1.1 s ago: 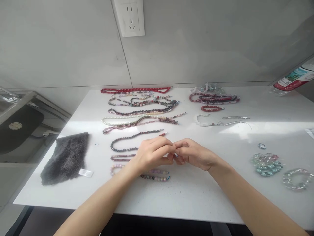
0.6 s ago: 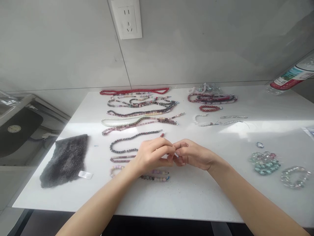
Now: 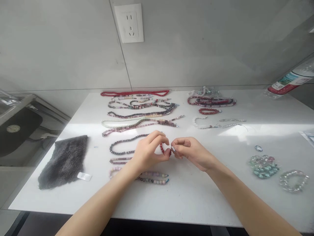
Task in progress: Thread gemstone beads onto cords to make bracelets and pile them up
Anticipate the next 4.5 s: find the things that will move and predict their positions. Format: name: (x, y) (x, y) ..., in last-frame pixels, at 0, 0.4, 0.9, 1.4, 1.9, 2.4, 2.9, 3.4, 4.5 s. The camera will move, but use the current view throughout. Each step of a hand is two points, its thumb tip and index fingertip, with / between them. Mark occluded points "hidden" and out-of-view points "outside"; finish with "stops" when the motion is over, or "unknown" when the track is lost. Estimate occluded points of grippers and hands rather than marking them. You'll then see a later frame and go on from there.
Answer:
red bead bracelet strand: (165, 150) (164, 149) (163, 148) (161, 144) stops
left hand: (165, 147)/(167, 147) (168, 149)/(169, 148) (169, 146)/(169, 146) (170, 144)/(169, 145) (170, 143)/(168, 146) (170, 144)/(169, 145) (169, 142)/(170, 143) stops
right hand: (174, 149)/(178, 154) (171, 144)/(172, 148) (170, 142)/(172, 145) (170, 142)/(171, 145) (169, 142)/(170, 144) stops

